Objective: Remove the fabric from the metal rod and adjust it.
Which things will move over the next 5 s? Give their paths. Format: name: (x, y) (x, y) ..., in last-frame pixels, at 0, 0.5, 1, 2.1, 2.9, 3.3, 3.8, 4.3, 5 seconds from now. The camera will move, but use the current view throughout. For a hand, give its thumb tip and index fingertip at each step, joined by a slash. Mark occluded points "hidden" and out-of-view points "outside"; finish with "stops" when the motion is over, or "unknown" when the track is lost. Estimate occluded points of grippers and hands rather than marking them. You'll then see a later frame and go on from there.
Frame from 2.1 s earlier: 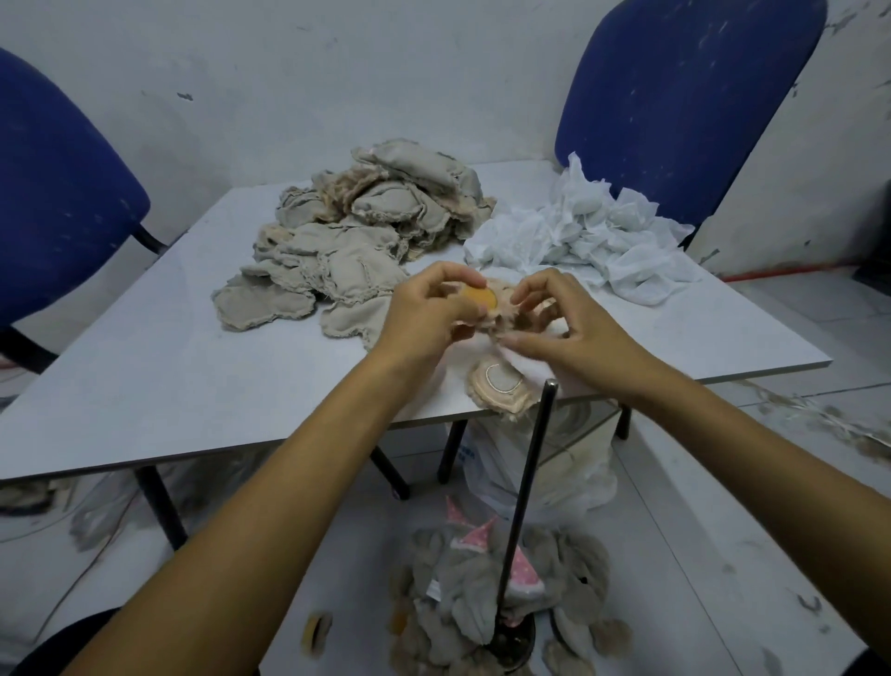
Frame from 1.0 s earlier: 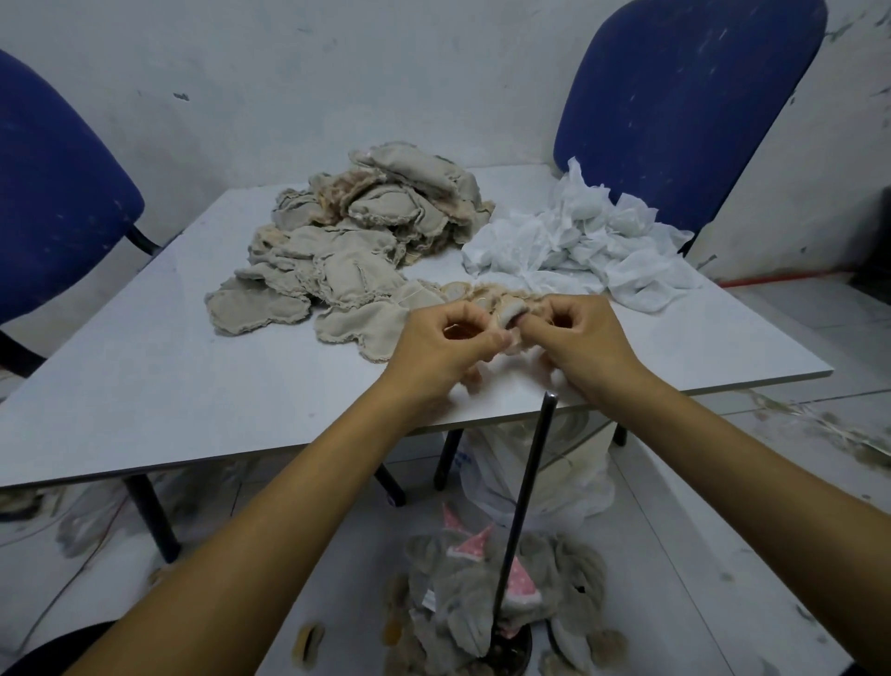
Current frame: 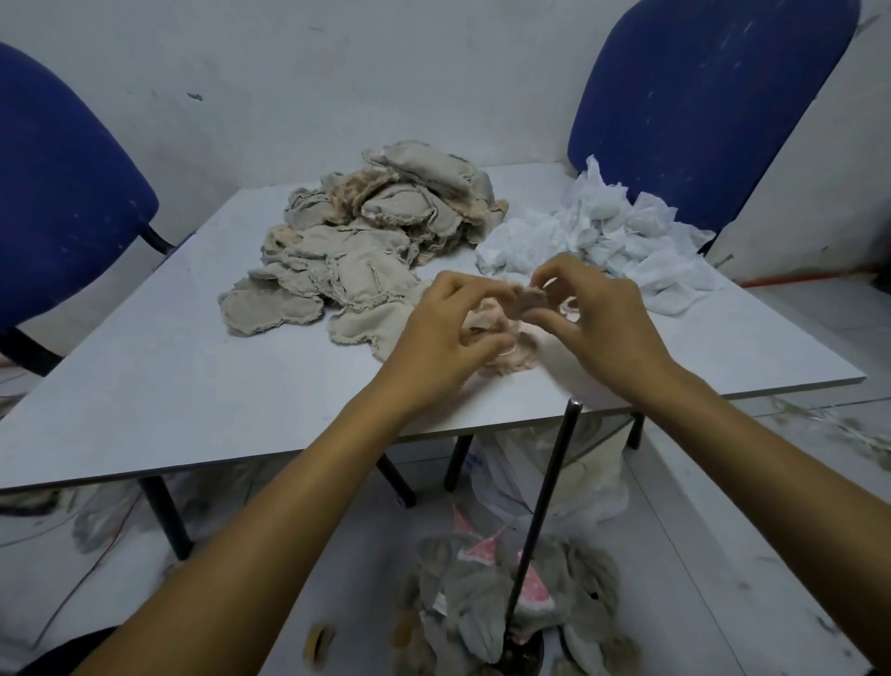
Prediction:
small tan plush piece with orange patch: (498, 318) (508, 320) (518, 310) (477, 411) hidden hidden hidden hidden hidden
small tan plush piece: hidden hidden hidden (500, 352) (520, 345) (517, 348) (495, 336) (509, 337) (547, 310)
left hand: (511, 337)/(512, 299) (496, 314)/(498, 299) (520, 328)/(507, 321) (486, 309)/(491, 310) (519, 362)/(515, 327) (509, 357)/(512, 333) (512, 352)/(501, 327) (504, 343)/(500, 332) (537, 320)/(521, 315)
right hand: (521, 317)/(530, 286) (503, 349)/(510, 329) (518, 306)/(535, 322) (515, 357)/(504, 319) (535, 349)/(533, 334) (541, 356)/(526, 352) (511, 344)/(495, 312) (519, 344)/(514, 322) (547, 325)/(571, 325)

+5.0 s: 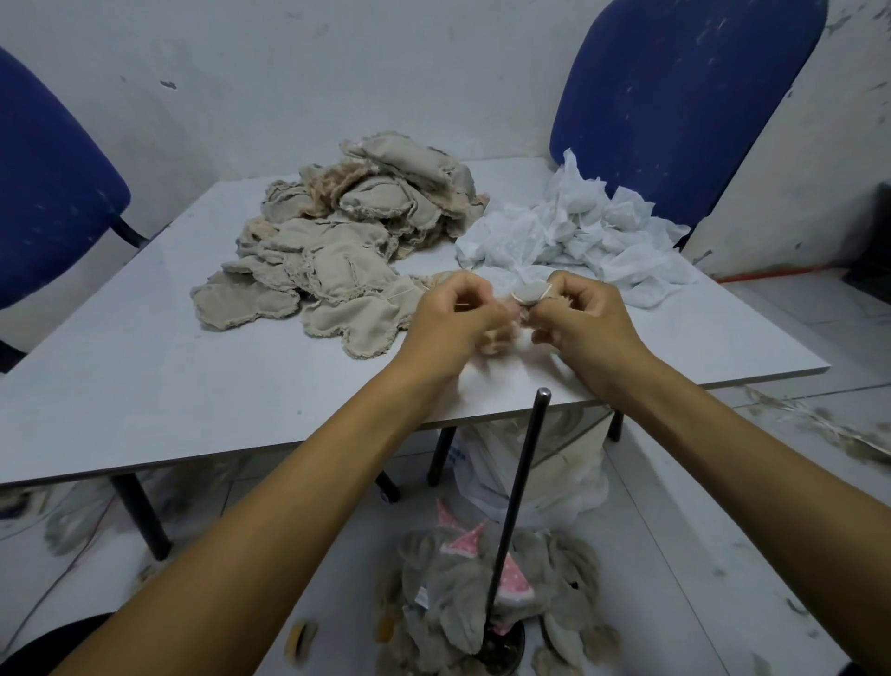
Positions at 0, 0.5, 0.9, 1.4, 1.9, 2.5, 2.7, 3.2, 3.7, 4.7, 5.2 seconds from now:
small tan plush piece: (522, 302) (513, 319) (501, 313) (372, 549) hidden hidden hidden hidden hidden hidden hidden
small tan plush piece: hidden hidden hidden (472, 342) (488, 322) (510, 322) (501, 318) (511, 310) (506, 303) hidden hidden
small tan plush piece: hidden hidden hidden hidden hidden hidden hidden hidden hidden (460, 337) (492, 324)
left hand: (513, 313)/(496, 308) (514, 342)/(508, 337) (496, 332)/(474, 325) (464, 329)/(468, 322) (492, 321)/(485, 295) (498, 312)/(495, 307) (496, 330)/(495, 307) (512, 299)/(488, 322) (504, 322)/(494, 319) (464, 347)/(477, 320) (489, 335)/(490, 288)
right hand: (523, 318)/(546, 318) (515, 318)/(514, 312) (508, 327)/(532, 330) (473, 357)/(474, 336) (484, 339)/(489, 293) (487, 348)/(496, 307) (490, 348)/(506, 304) (500, 340)/(500, 319) (503, 296)/(526, 314) (485, 350)/(471, 337) (514, 304)/(520, 285)

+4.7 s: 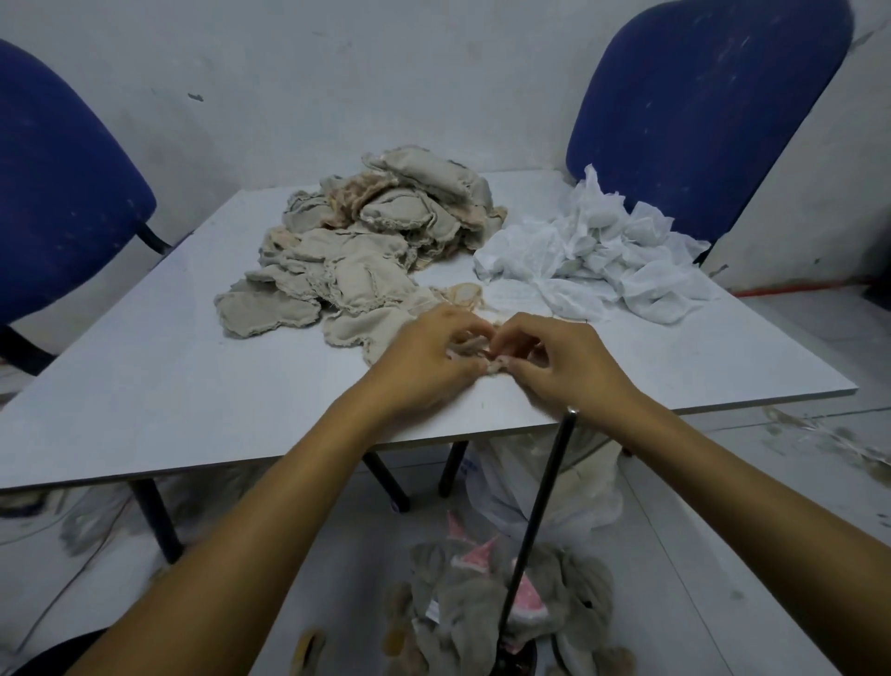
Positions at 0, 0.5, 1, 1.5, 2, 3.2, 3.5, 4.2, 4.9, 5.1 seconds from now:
small tan plush piece: (480, 350) (513, 338) (498, 337) (512, 335) (538, 331) hidden hidden hidden hidden hidden
small tan plush piece: hidden hidden hidden hidden hidden (502, 339) (494, 352) (493, 352) (481, 408) (480, 419)
left hand: (484, 360)/(497, 333) (510, 349)/(511, 302) (494, 323)/(507, 298) (507, 338)/(501, 324) (532, 345)/(524, 337) (481, 323)/(494, 319) (502, 353)/(503, 328) (504, 310)/(464, 337) (492, 335)/(517, 374) (472, 298)/(490, 339)
right hand: (505, 364)/(492, 350) (535, 318)/(542, 299) (509, 338)/(502, 316) (516, 337)/(513, 319) (543, 301)/(531, 329) (510, 347)/(500, 320) (513, 345)/(512, 340) (493, 369)/(506, 378) (517, 280)/(493, 278) (466, 293)/(447, 284)

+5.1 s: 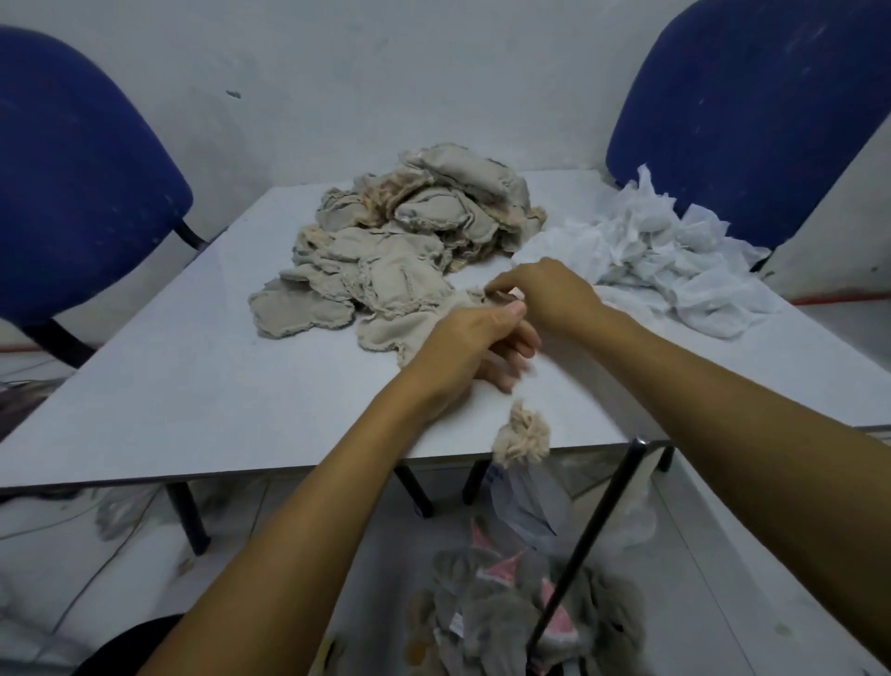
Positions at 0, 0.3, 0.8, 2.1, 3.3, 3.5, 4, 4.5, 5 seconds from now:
small tan plush piece with orange patch: (498, 295) (529, 286) (557, 344) (517, 355) (537, 348) (538, 346) (562, 363) (529, 562) hidden
grey plush toy fabric shell: (408, 305) (408, 305) (408, 305) (408, 305) (408, 305) (408, 305) (408, 305) (430, 302) (523, 358)
left hand: (516, 305)/(533, 349) (522, 341)/(518, 334) (564, 403)/(529, 387) (528, 373)/(519, 340) (528, 362)/(527, 349) (525, 362)/(510, 359) (563, 344)/(550, 338) (453, 336)/(456, 320) (497, 348)/(488, 332)
right hand: (505, 298)/(484, 288) (531, 269)/(537, 285) (562, 331)/(557, 319) (530, 374)/(527, 337) (555, 330)/(553, 359) (539, 373)/(543, 368) (563, 360)/(609, 376) (564, 369)/(550, 363) (523, 363)/(536, 300)

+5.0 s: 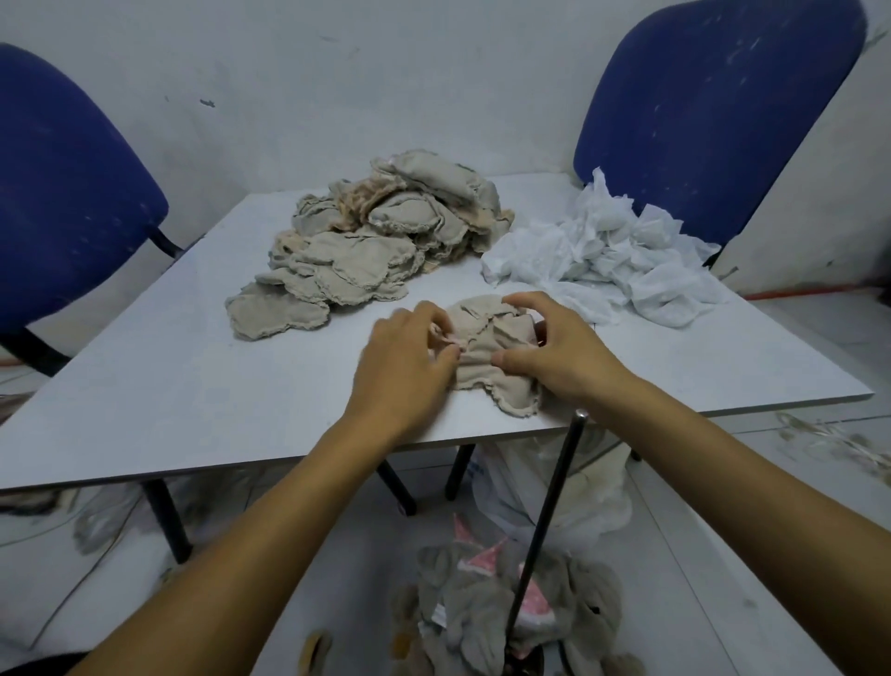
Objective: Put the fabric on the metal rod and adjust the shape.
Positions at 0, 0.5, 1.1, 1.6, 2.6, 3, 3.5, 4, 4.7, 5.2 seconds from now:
grey plush toy fabric shell: (487, 350) (473, 369) (492, 388) (493, 379) (596, 399) (566, 466) (598, 409) (609, 343) (578, 447) (588, 434)
left hand: (463, 342)/(455, 327) (466, 316)/(458, 305) (505, 340)/(519, 322) (503, 325)/(499, 365) (558, 376)/(533, 406) (525, 506)/(518, 509) (555, 426)/(521, 424) (584, 388)/(568, 377) (524, 477)/(520, 479) (543, 486)/(525, 477)
right hand: (488, 355)/(500, 296) (485, 362)/(477, 355) (490, 345)/(489, 342) (490, 378)/(516, 380) (599, 419)/(587, 396) (561, 491)/(569, 469) (584, 442)/(597, 426) (605, 367)/(629, 373) (575, 481)/(590, 487) (579, 481)/(592, 470)

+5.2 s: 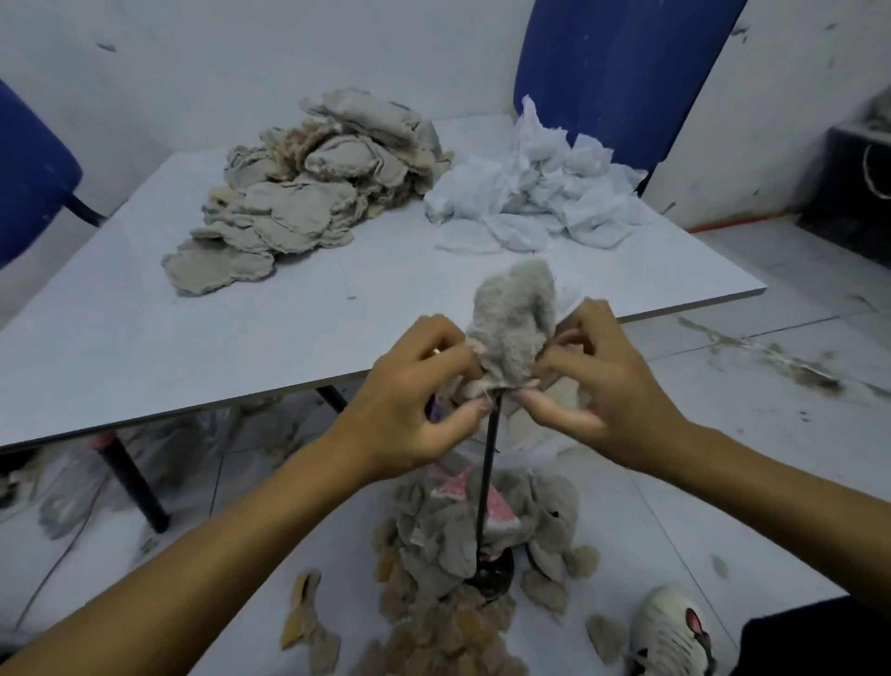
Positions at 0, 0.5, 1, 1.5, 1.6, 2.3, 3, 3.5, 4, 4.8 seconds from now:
grey plush toy fabric shell: (511, 323) (490, 296) (493, 280) (469, 281) (462, 283) (466, 280) (464, 268) (454, 247) (450, 261) (504, 240)
left hand: (484, 387)/(468, 381) (481, 257)/(465, 277) (520, 293)/(494, 284) (457, 272)/(454, 271) (462, 272)/(459, 275) (450, 273)/(448, 269) (458, 267)/(450, 276) (453, 268)/(447, 270) (453, 281)/(437, 279) (485, 280)/(464, 299)
right hand: (514, 377)/(528, 370) (504, 298)/(507, 293) (506, 275)/(516, 275) (467, 284)/(495, 305) (479, 269)/(502, 294) (462, 283)/(489, 294) (465, 309)/(475, 291) (468, 271)/(482, 282) (459, 299)/(465, 295) (517, 286)/(529, 291)

